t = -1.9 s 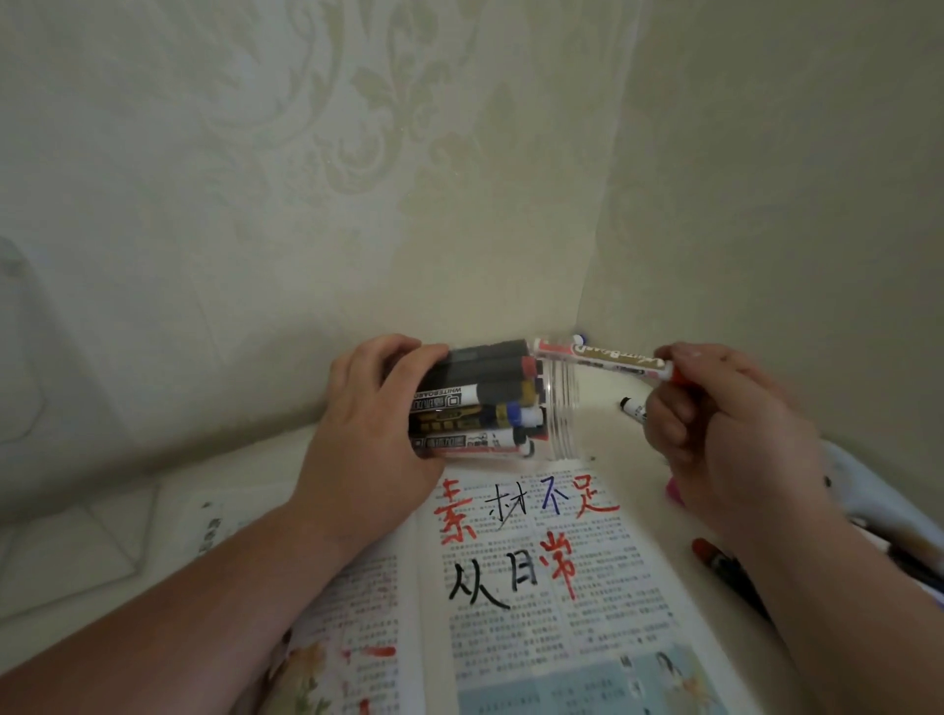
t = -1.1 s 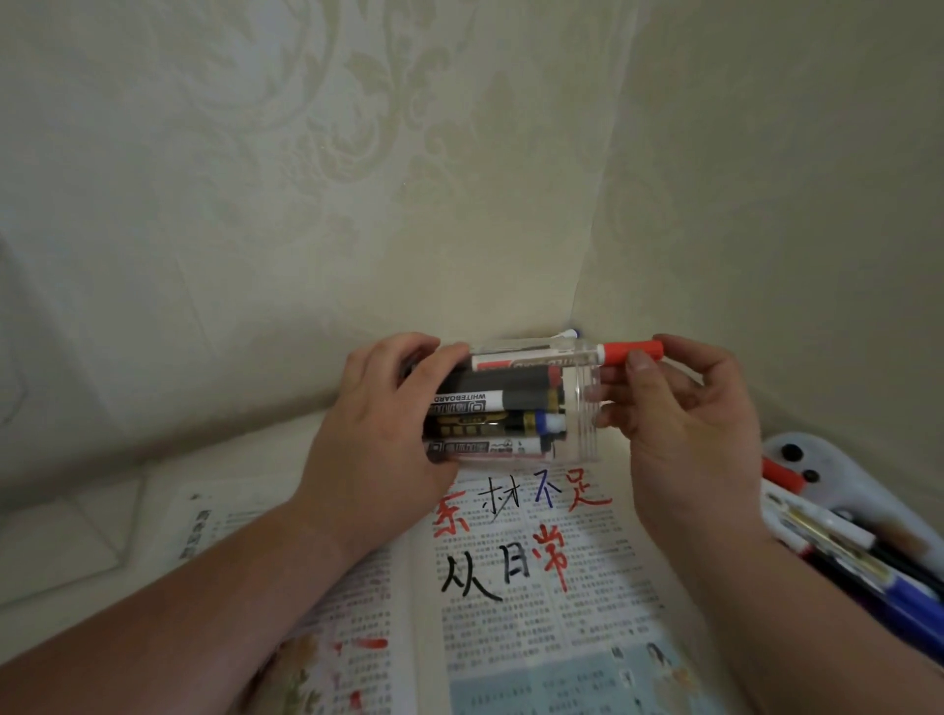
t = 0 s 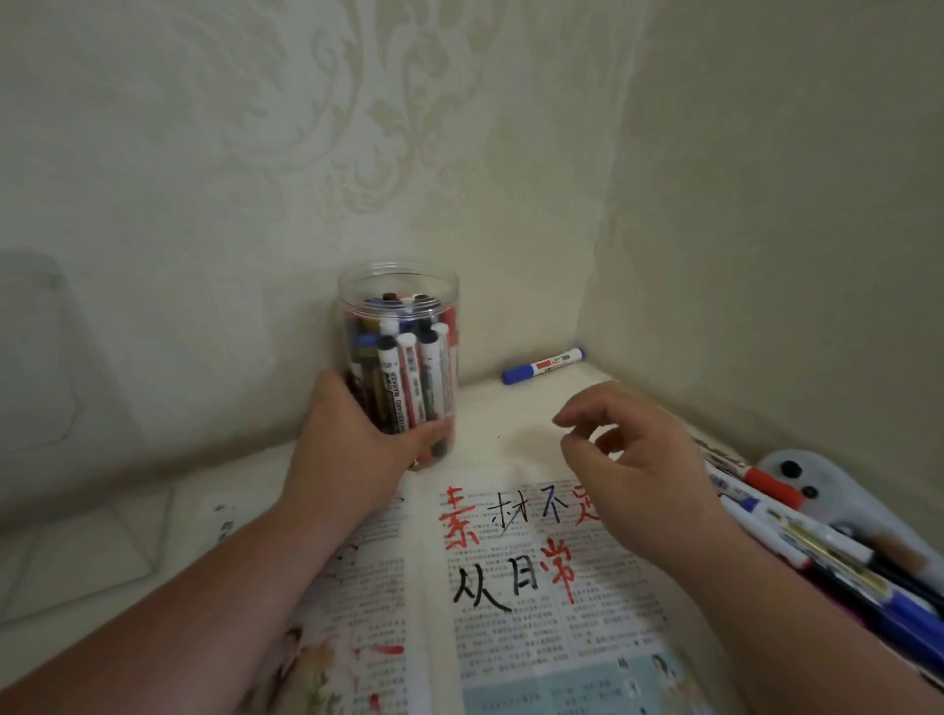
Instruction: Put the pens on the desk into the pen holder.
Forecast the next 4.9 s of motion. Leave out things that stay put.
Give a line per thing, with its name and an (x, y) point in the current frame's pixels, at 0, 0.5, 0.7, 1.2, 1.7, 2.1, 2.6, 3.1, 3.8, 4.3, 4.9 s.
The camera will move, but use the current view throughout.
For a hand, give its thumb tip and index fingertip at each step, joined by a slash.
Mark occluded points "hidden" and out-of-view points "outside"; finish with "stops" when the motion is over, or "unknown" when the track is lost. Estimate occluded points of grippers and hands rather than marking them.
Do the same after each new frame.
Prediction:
white and gold marker with blue cap: (543, 366) (543, 366) (543, 366) (521, 369) (538, 489) (564, 435) (691, 416) (662, 481) (663, 489) (664, 483) (657, 505)
left hand: (451, 428)/(368, 383) (519, 492)/(501, 494) (521, 495)/(509, 494) (507, 463)/(497, 466) (547, 499)/(541, 481) (533, 472)/(541, 474) (545, 502)/(546, 437) (546, 525)/(559, 487) (539, 525)/(543, 497) (535, 525)/(548, 492) (537, 532)/(545, 480)
right hand: (571, 438)/(556, 427) (547, 433)/(529, 433) (562, 390)/(534, 369) (526, 368)/(520, 365) (560, 491)/(547, 451) (520, 455)/(521, 446) (634, 398)/(660, 426) (597, 500)/(605, 508) (595, 505)/(611, 525) (602, 501)/(619, 519) (598, 539)/(617, 571)

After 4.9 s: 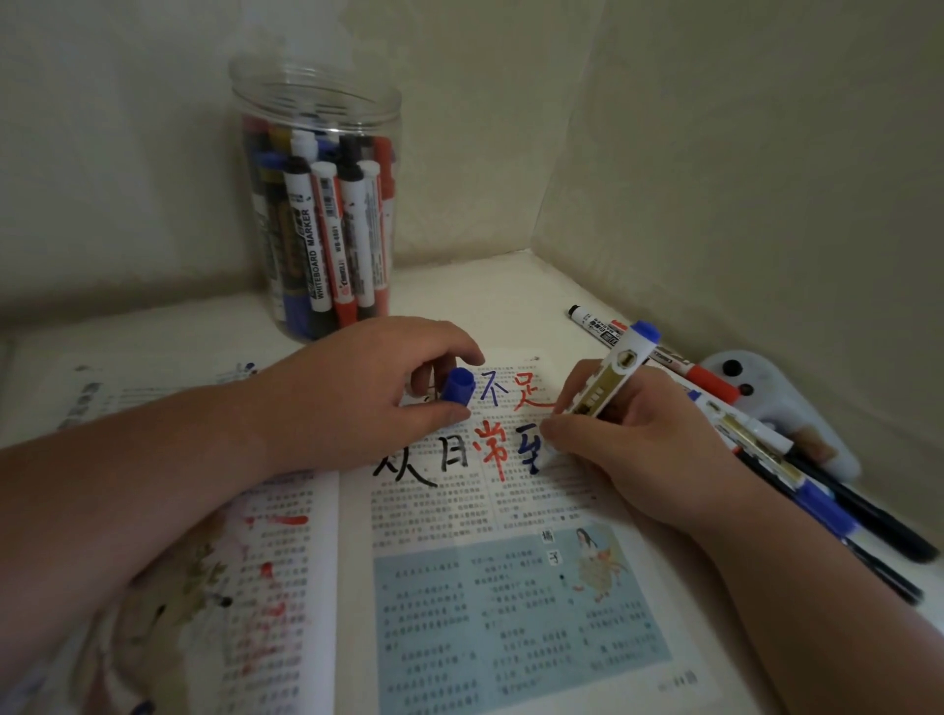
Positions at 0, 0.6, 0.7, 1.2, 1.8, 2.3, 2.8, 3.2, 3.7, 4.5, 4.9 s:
clear round jar of markers: (320, 203) (320, 203) (320, 203) (320, 203) (320, 203) (320, 203) (320, 203) (320, 203) (320, 203) (320, 203) (409, 218)
white and gold marker with blue cap: (606, 380) (621, 357) (618, 357) (645, 357) (626, 364) (608, 363) (534, 332) (480, 327) (499, 328) (443, 342) (578, 177)
left hand: (472, 409)/(486, 357) (452, 402)/(444, 375) (445, 402)/(446, 372) (463, 376)/(475, 351) (476, 390)/(491, 373) (499, 406)/(508, 387) (497, 413)/(500, 389) (489, 395)/(483, 380) (486, 393)/(485, 386) (305, 149)/(201, 107) (407, 304)/(346, 166)
right hand: (537, 418)/(556, 444) (556, 374)/(567, 393) (561, 385)/(583, 405) (561, 376)/(571, 366) (591, 363)/(598, 363) (586, 361)/(585, 357) (501, 337)/(552, 219) (481, 296)/(471, 204) (476, 338)/(500, 233) (426, 377)/(458, 388) (649, 219)/(643, 188)

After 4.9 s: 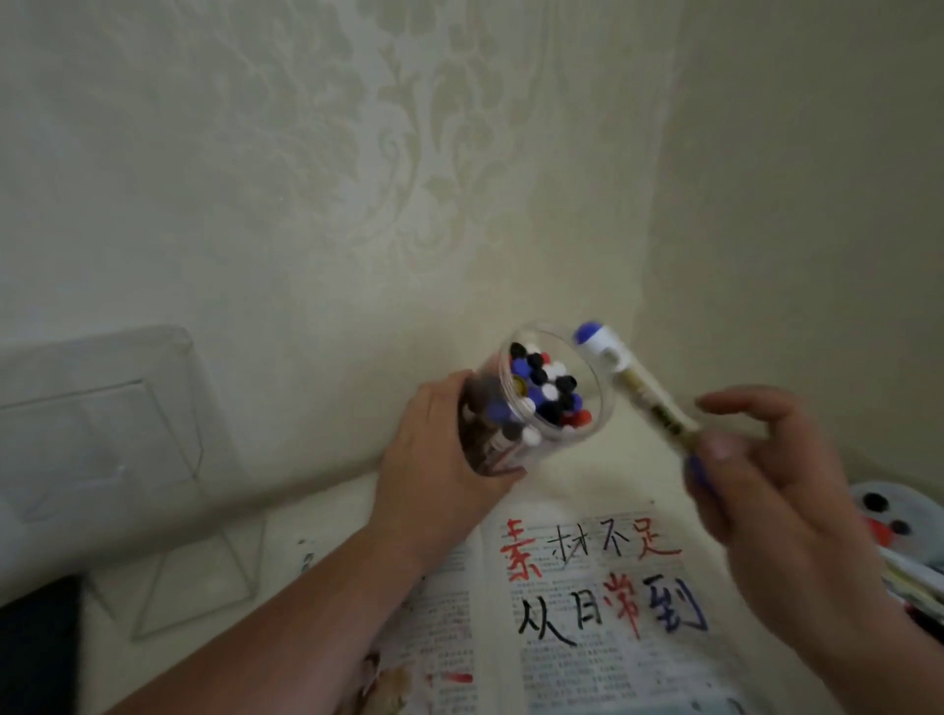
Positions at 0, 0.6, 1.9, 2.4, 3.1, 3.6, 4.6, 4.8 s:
clear round jar of markers: (524, 405) (564, 462) (564, 450) (564, 471) (536, 430) (557, 442) (537, 442) (549, 429)
white and gold marker with blue cap: (649, 401) (698, 426) (698, 424) (700, 427) (675, 452) (735, 420) (658, 415) (663, 412)
left hand: (530, 472)/(477, 379) (531, 510)/(512, 391) (537, 490)/(506, 391) (539, 507)/(523, 407) (532, 512)/(508, 400) (549, 517)/(521, 397) (540, 504)/(504, 410) (551, 508)/(519, 402)
right hand: (712, 427)/(701, 408) (702, 433)/(725, 413) (742, 428)/(707, 413) (729, 406)/(709, 422) (704, 433)/(679, 436) (762, 418)/(761, 398) (679, 413)/(668, 411) (657, 414)/(668, 420)

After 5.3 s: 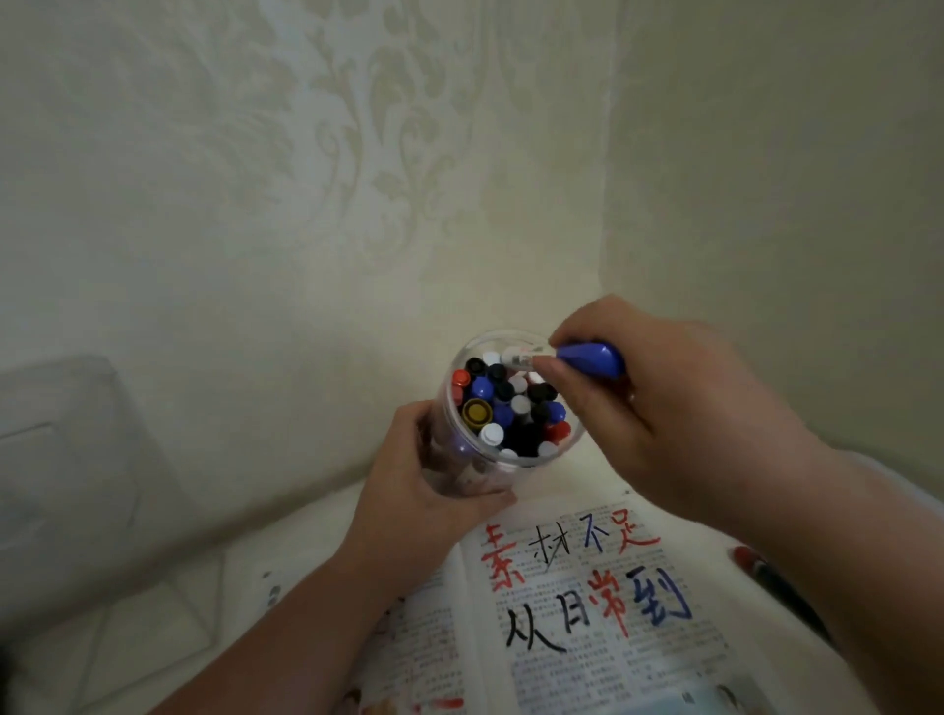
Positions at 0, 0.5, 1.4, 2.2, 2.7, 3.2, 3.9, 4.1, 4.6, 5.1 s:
clear round jar of markers: (497, 416) (497, 426) (480, 409) (468, 405) (446, 401) (434, 409) (550, 383) (566, 369) (599, 332) (604, 336)
white and gold marker with blue cap: (558, 358) (539, 343) (497, 312) (455, 330) (428, 347) (406, 343) (527, 319) (543, 307) (584, 279) (583, 278)
left hand: (518, 504)/(471, 416) (515, 516)/(462, 383) (509, 492)/(440, 377) (507, 479)/(428, 376) (495, 471)/(422, 385) (471, 445)/(385, 389) (528, 395)/(559, 391) (550, 332)/(586, 353) (577, 318)/(607, 335) (499, 539)/(482, 532)
right hand: (543, 353)/(557, 356) (523, 308)/(553, 339) (476, 274)/(525, 318) (463, 300)/(450, 298) (453, 359)/(428, 345) (512, 415)/(502, 403) (532, 432)/(576, 390) (547, 413)/(579, 383) (567, 370)/(599, 346) (490, 427)/(496, 429)

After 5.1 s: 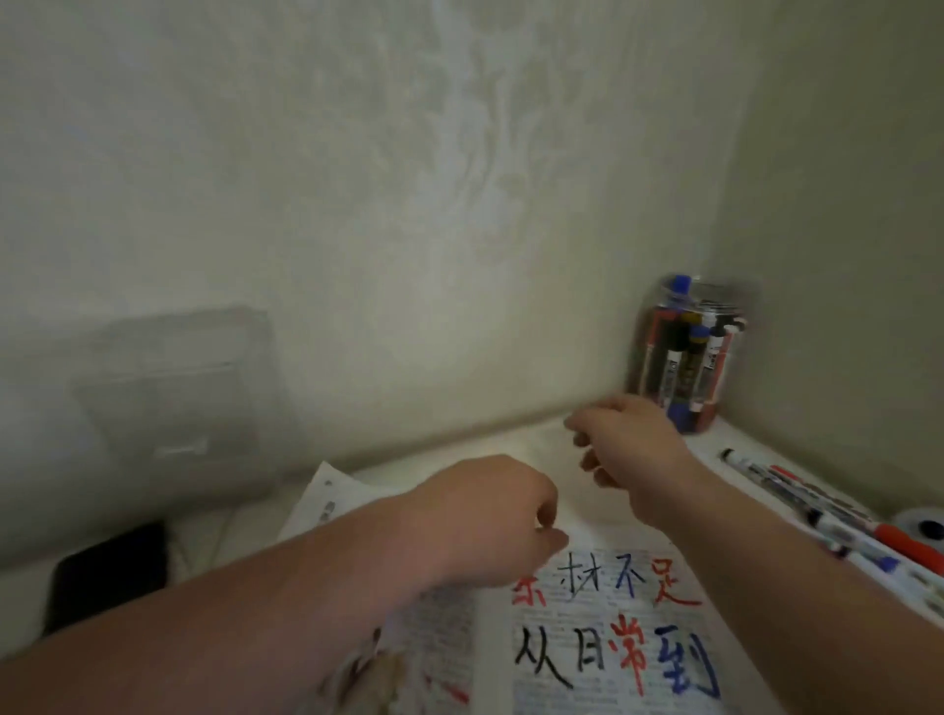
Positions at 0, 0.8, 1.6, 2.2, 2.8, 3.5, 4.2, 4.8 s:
clear rectangular plastic box: (192, 420) (192, 420) (573, 348) (628, 354) (622, 360) stops
bunch of assorted markers: (855, 538) (855, 538) (855, 538) (855, 538) outside (860, 578) (852, 540) (819, 516)
white game controller: (922, 531) (922, 531) (922, 531) (922, 531) (922, 531) (922, 531) outside outside
white marker with long black cap: outside outside outside outside outside outside (907, 572) (880, 547)
left hand: (568, 524)/(550, 515) (171, 503)/(130, 493) (598, 402)/(542, 307) (659, 426)/(602, 355) (788, 711)/(787, 597) (851, 680)/(877, 528) (897, 602)/(884, 517) (800, 575)/(746, 467)
right hand: (569, 422)/(573, 424) (354, 526)/(379, 476) (575, 364)/(612, 299) (668, 386)/(688, 386) outside (833, 599)/(848, 536) outside (892, 616)/(898, 585)

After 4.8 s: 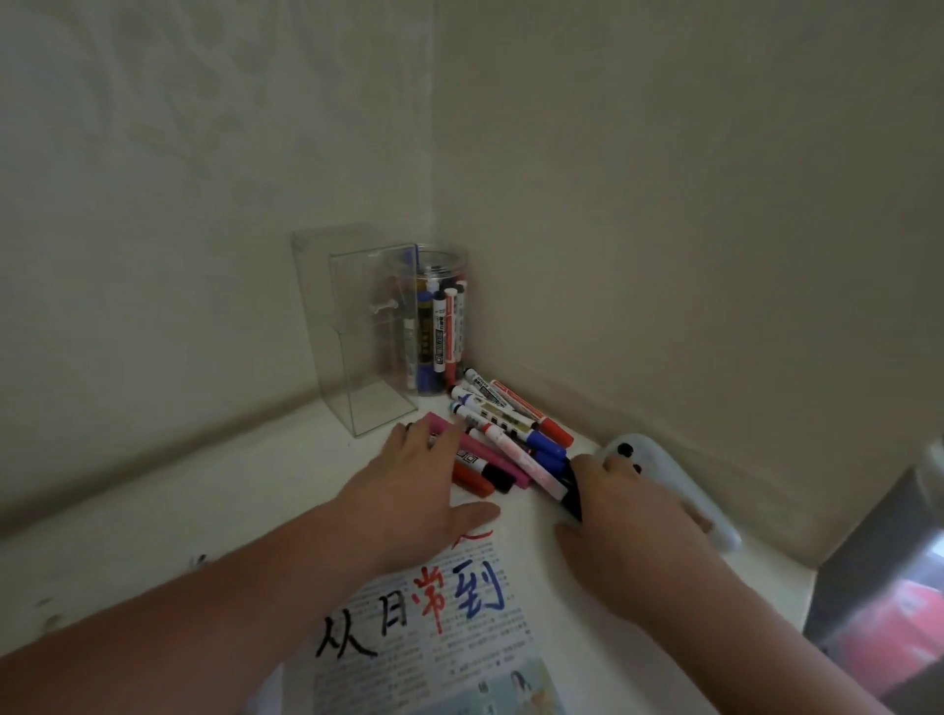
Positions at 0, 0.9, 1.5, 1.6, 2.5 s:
bunch of assorted markers: (501, 445) (482, 427) (467, 426) (464, 428) (456, 423)
white marker with long black cap: (555, 456) (532, 435) (535, 442) (526, 413) (484, 375)
left hand: (503, 497)/(470, 414) (503, 479)/(492, 415) (485, 469)/(481, 417) (484, 470)/(482, 417) (468, 499)/(426, 488)
right hand: (559, 509)/(566, 483) (521, 477)/(527, 428) (588, 487)/(576, 483) (596, 470)/(582, 464) (500, 400)/(498, 416)

